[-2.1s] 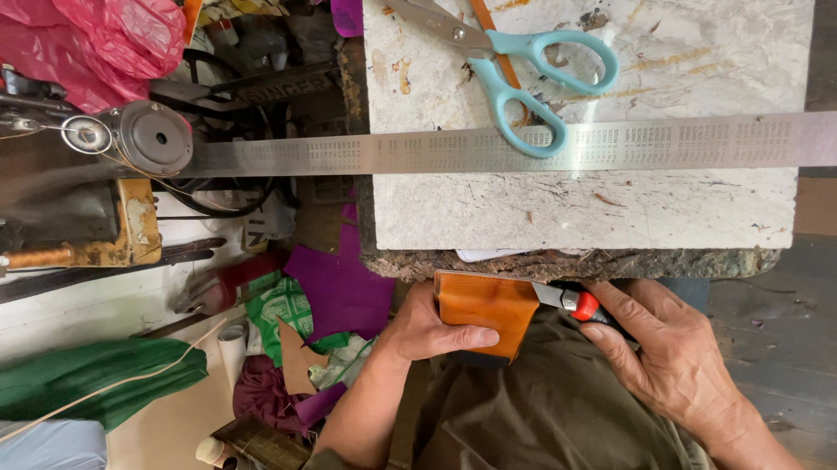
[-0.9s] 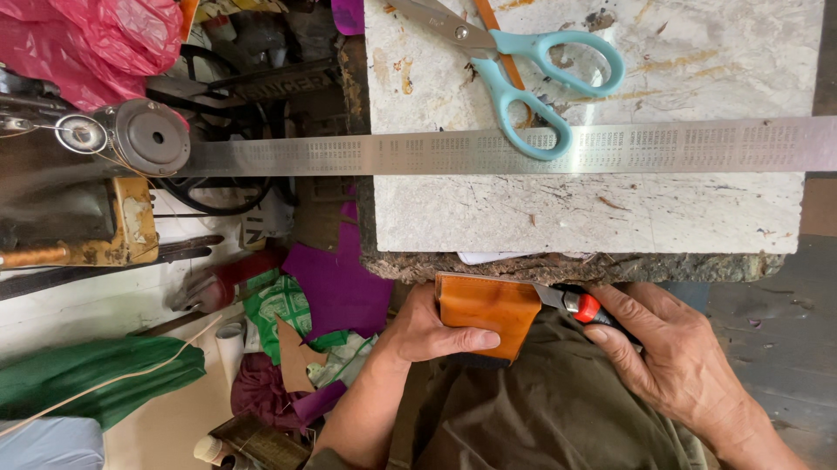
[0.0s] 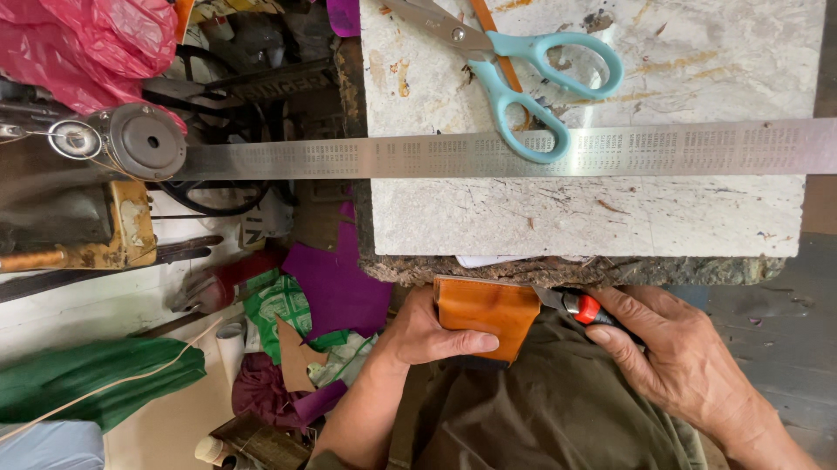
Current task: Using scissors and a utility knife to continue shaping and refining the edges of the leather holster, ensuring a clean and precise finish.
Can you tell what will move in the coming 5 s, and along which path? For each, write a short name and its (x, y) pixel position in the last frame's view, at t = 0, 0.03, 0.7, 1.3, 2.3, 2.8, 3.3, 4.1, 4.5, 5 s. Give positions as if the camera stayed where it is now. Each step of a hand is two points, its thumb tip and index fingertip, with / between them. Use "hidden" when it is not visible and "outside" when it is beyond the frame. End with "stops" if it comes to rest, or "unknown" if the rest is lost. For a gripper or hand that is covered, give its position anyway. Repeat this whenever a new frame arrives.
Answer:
tan leather holster: (487, 316) (486, 316) (487, 316) (484, 324) (494, 369) (504, 373) (514, 343) (475, 316) (466, 319) (467, 316)
red and black utility knife: (591, 311) (591, 310) (591, 310) (595, 304) (608, 323) (619, 356) (625, 350) (593, 325) (588, 325) (588, 321)
left hand: (488, 342)/(495, 306) (488, 343)/(495, 306) (489, 343)/(493, 308) (480, 352)/(483, 315) (496, 423)/(497, 345) (490, 406)/(501, 316) (526, 368)/(510, 303) (530, 337)/(528, 296) (529, 339)/(517, 298) (526, 337)/(515, 296)
right hand: (600, 336)/(595, 289) (600, 337)/(595, 290) (600, 336)/(591, 290) (600, 328)/(595, 289) (563, 348)/(562, 317) (565, 371)/(562, 341) (570, 359)/(573, 343) (592, 349)/(613, 302) (584, 347)/(608, 302) (585, 343)/(610, 301)

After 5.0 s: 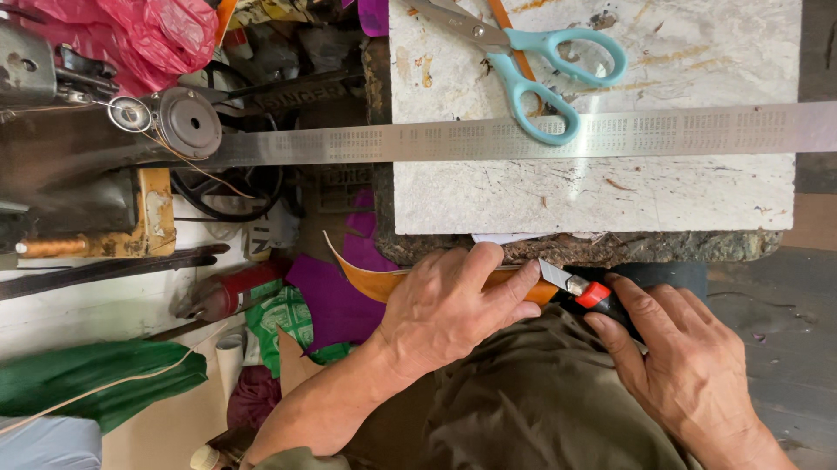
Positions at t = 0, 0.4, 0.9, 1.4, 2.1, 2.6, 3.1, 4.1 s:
red and black utility knife: (596, 298) (598, 296) (602, 293) (631, 287) (602, 293) stops
right hand: (594, 319)/(617, 278) (594, 316)/(618, 275) (601, 317)/(621, 272) (634, 310)/(629, 272) (606, 318)/(617, 273) stops

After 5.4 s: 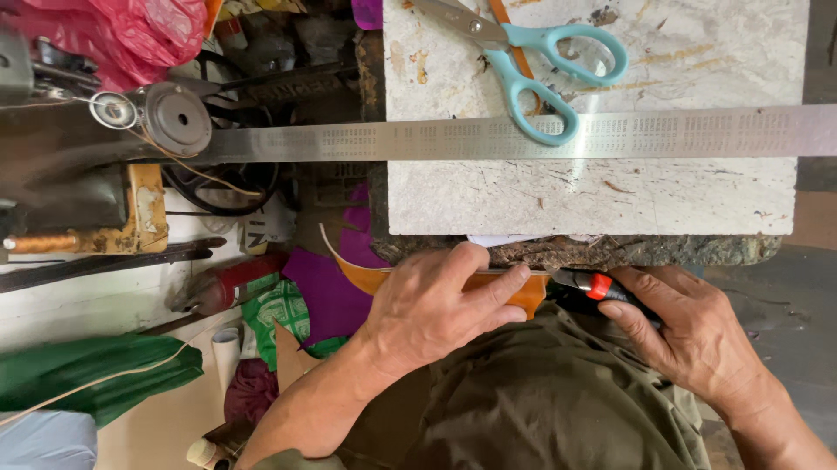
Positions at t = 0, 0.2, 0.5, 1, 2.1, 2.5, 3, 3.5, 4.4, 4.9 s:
tan leather holster: (476, 289) (466, 293) (469, 305) (478, 288) (476, 286) (477, 284) (479, 283) (481, 299) (489, 290) (491, 288)
red and black utility knife: (604, 287) (603, 289) (618, 294) (595, 299) (585, 291) (584, 289) (583, 288) (595, 295) (602, 295) (587, 291)
left hand: (521, 313)/(517, 269) (509, 316)/(503, 263) (510, 323)/(507, 272) (525, 306)/(523, 264) (524, 302)/(516, 269) (525, 299)/(518, 269) (527, 300)/(518, 269) (520, 321)/(516, 264) (531, 308)/(543, 253) (540, 303)/(538, 259)
right hand: (611, 312)/(614, 271) (613, 306)/(597, 279) (629, 311)/(605, 285) (599, 324)/(601, 275) (592, 318)/(594, 274) (591, 315)/(595, 273) (590, 314)/(593, 272) (604, 310)/(585, 279) (609, 318)/(605, 276) (594, 315)/(597, 272)

